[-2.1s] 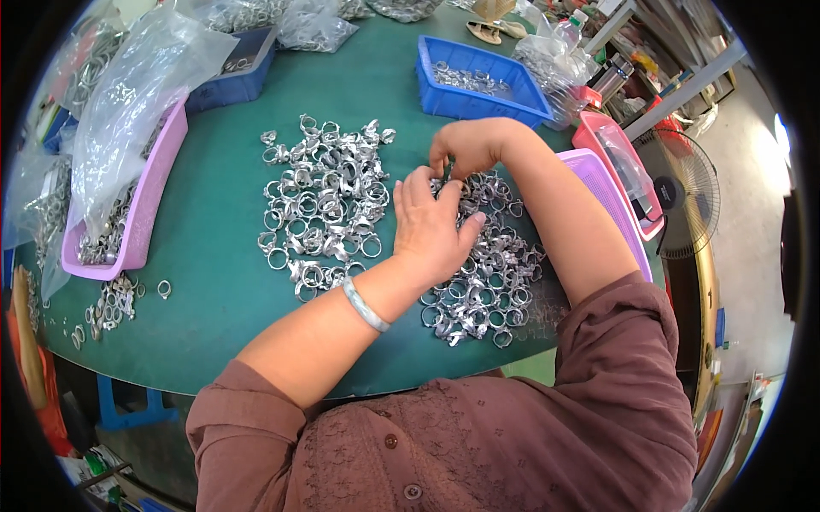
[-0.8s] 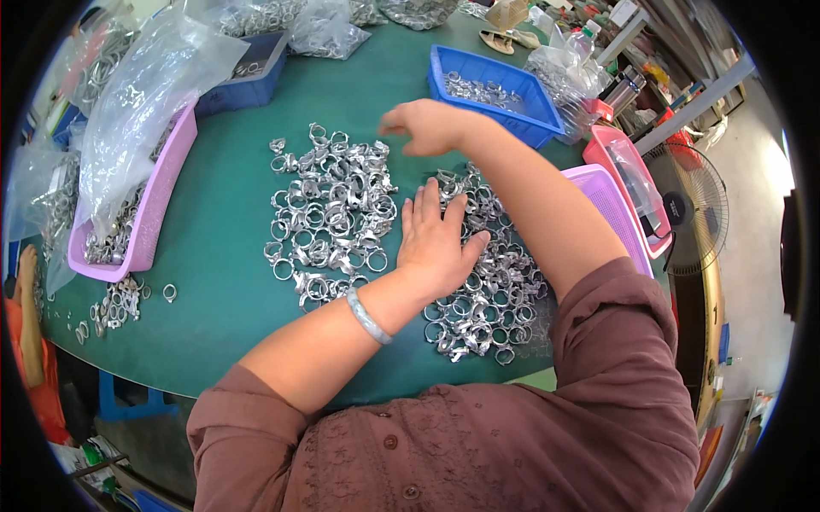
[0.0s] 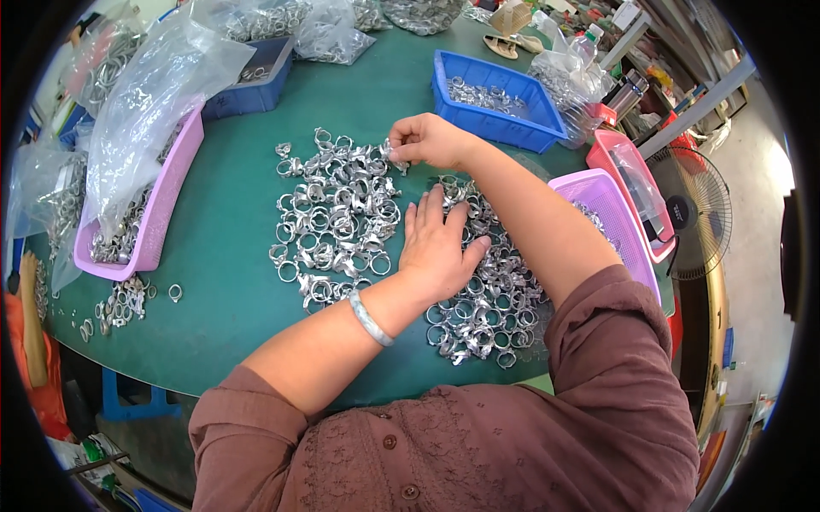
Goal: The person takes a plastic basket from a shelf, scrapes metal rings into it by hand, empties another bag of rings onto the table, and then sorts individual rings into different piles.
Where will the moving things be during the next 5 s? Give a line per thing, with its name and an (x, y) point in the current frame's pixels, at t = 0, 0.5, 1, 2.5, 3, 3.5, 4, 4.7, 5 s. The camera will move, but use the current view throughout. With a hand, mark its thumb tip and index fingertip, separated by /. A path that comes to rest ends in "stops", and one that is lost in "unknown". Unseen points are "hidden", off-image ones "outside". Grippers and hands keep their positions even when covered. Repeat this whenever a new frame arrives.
silver metal ring: (398, 159) (395, 157) (448, 177) hidden hidden hidden hidden hidden hidden
silver metal ring: hidden hidden hidden hidden (383, 163) (383, 163) (387, 168) (399, 158) (399, 158)
right hand: (388, 160)/(389, 154) (397, 178)/(390, 142) (455, 190)/(431, 158) (430, 182)/(429, 179) (407, 174)/(404, 155) (416, 176)/(412, 165) (394, 182)/(378, 172) (425, 152)/(421, 148) (434, 171)/(431, 153)

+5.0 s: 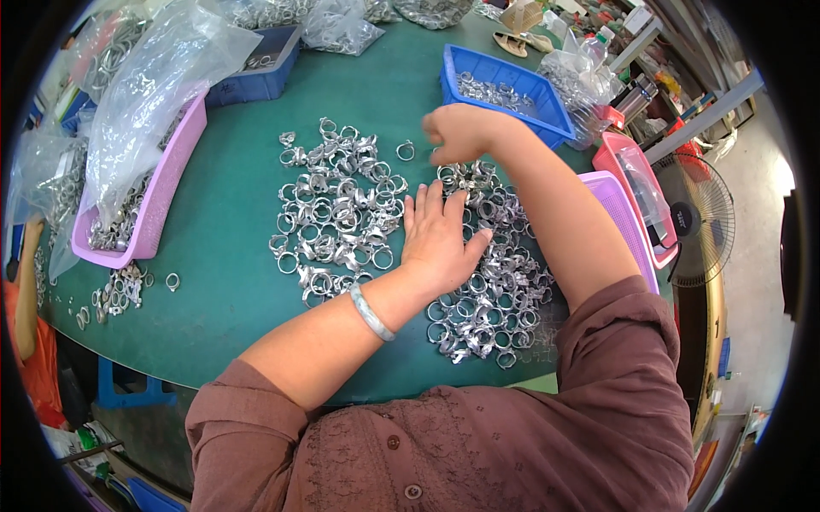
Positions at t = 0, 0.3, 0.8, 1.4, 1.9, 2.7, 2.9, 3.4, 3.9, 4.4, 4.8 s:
silver metal ring: (405, 151) (409, 156) (432, 174) hidden hidden hidden hidden hidden hidden hidden hidden
silver metal ring: hidden hidden hidden (395, 205) (396, 205) (414, 181) (432, 179) hidden hidden hidden hidden
silver metal ring: hidden hidden hidden hidden hidden hidden (376, 175) (374, 175) (392, 172) (413, 166) (440, 169)
right hand: (439, 166)/(437, 148) (404, 180)/(399, 159) (436, 169)/(426, 165) (441, 160)/(431, 160) (395, 206)/(393, 197) (418, 184)/(412, 179) (444, 178)/(432, 177) (393, 205)/(377, 178) (411, 184)/(408, 177) (426, 162)/(413, 153) (452, 167)/(437, 159)

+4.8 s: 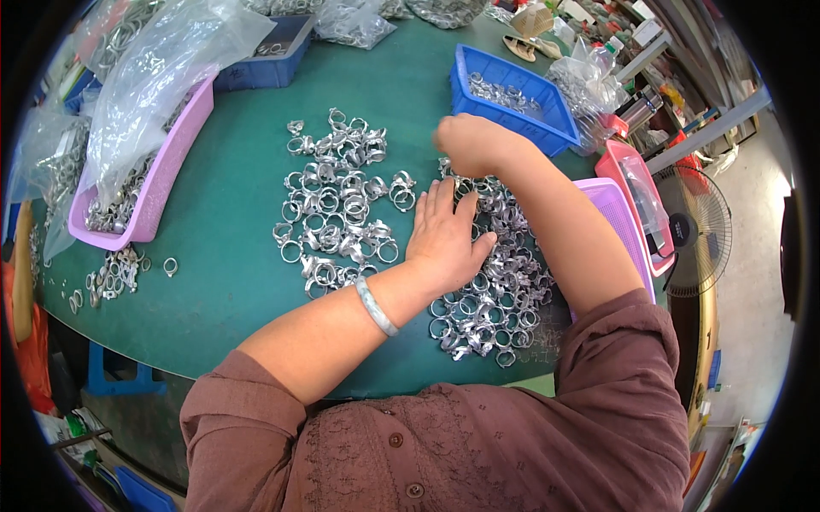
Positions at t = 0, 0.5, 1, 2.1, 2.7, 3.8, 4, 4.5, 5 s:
silver metal ring: hidden hidden hidden hidden (385, 245) (370, 271) (416, 265) hidden hidden
left hand: (489, 234)/(470, 190) (488, 236)/(471, 188) (487, 237)/(468, 195) (489, 240)/(479, 197) (497, 239)/(472, 190) (349, 273)/(344, 242) (349, 275)/(345, 242) (330, 254)/(326, 229) (330, 255)/(325, 229)
right hand: (458, 165)/(444, 157) (410, 190)/(400, 184) (398, 201)/(371, 173) (449, 181)/(442, 177) (435, 163)/(427, 145) (379, 270)/(378, 249) (426, 254)/(422, 251) (368, 249)/(373, 224) (389, 248)/(374, 222)

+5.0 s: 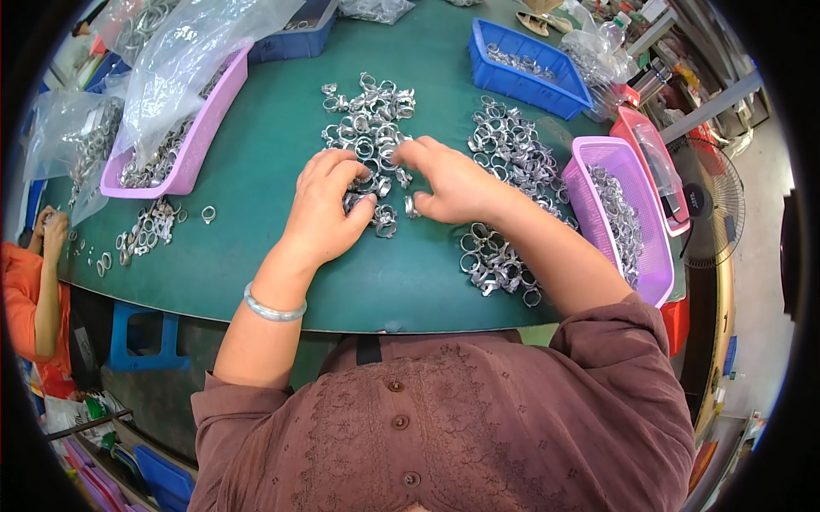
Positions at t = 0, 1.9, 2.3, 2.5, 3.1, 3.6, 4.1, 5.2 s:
small bunch of silver rings: hidden (421, 226) (461, 234) hidden hidden hidden hidden hidden
silver metal ring: hidden (376, 212) (376, 212) (377, 213) (403, 222) hidden hidden hidden
small bunch of silver rings: hidden hidden hidden hidden (359, 216) (361, 217) (458, 246) hidden
left hand: (366, 198)/(361, 174) (353, 196)/(357, 161) (344, 186)/(346, 157) (341, 186)/(341, 157) (346, 210)/(351, 160) (333, 200)/(340, 158) (335, 200)/(342, 158) (349, 189)/(347, 180)
right hand: (421, 192)/(406, 168) (435, 229)/(422, 214) (483, 229)/(458, 225) (391, 234)/(385, 211) (417, 228)/(411, 221) (365, 226)/(369, 200) (479, 247)/(466, 236) (400, 221)/(393, 202)

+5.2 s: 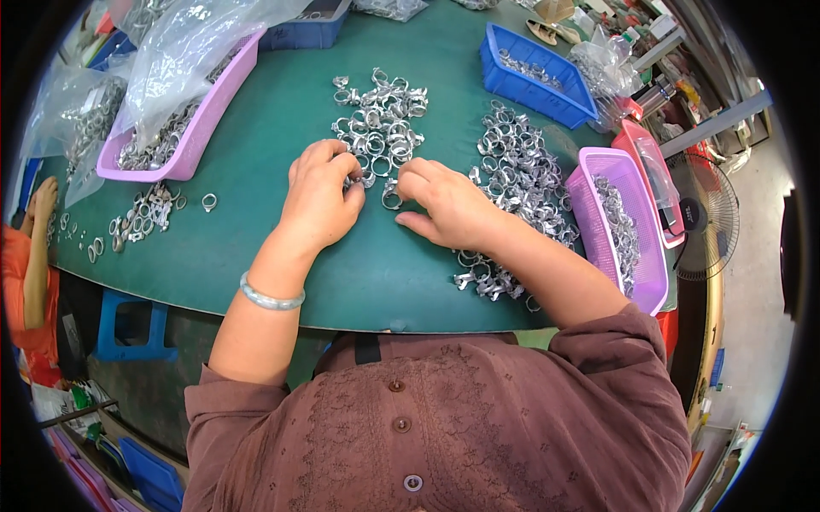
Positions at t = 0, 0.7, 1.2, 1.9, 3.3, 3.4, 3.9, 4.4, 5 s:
silver metal ring: (392, 197) (459, 218) (459, 218) (459, 218) hidden hidden hidden hidden hidden
silver metal ring: hidden hidden hidden hidden (413, 131) (412, 128) (413, 120) (450, 136) (470, 171)
right hand: (405, 219)/(400, 199) (410, 184)/(403, 152) (424, 162)/(424, 149) (428, 173)/(419, 140) (411, 144)/(407, 124) (415, 137)/(414, 123) (414, 126)/(413, 115) (455, 137)/(452, 129) (477, 181)/(477, 172)

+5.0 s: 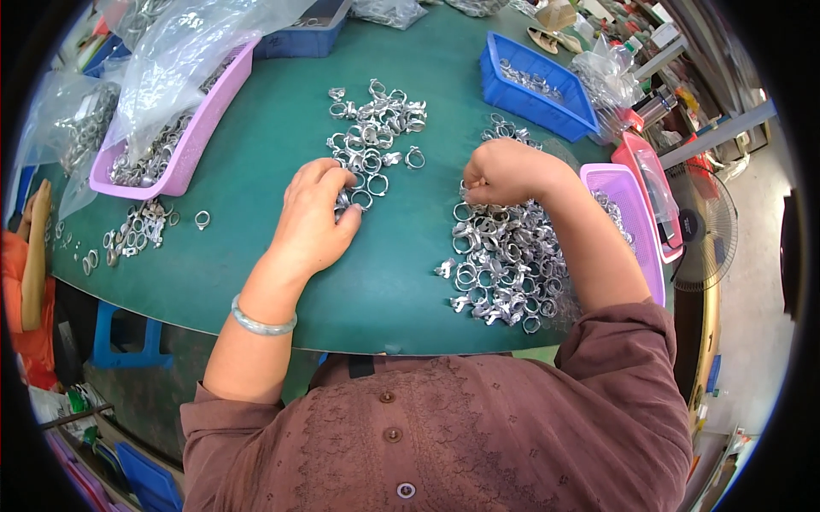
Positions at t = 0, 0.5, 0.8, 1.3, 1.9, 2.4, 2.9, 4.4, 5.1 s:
silver metal ring: (415, 157) (413, 156) (435, 184) (446, 191) stops
silver metal ring: hidden hidden (415, 123) (419, 122) (463, 173) (463, 173) (463, 173) hidden hidden
silver metal ring: hidden hidden hidden hidden hidden hidden hidden (408, 123) (423, 130)
right hand: (476, 199)/(475, 189) (423, 168)/(420, 146) (441, 185)/(441, 181) (426, 127)/(426, 113) (459, 147)/(438, 136) (436, 123)/(429, 108) (437, 126)/(423, 108) (461, 159)/(452, 151) (438, 132)/(430, 127)

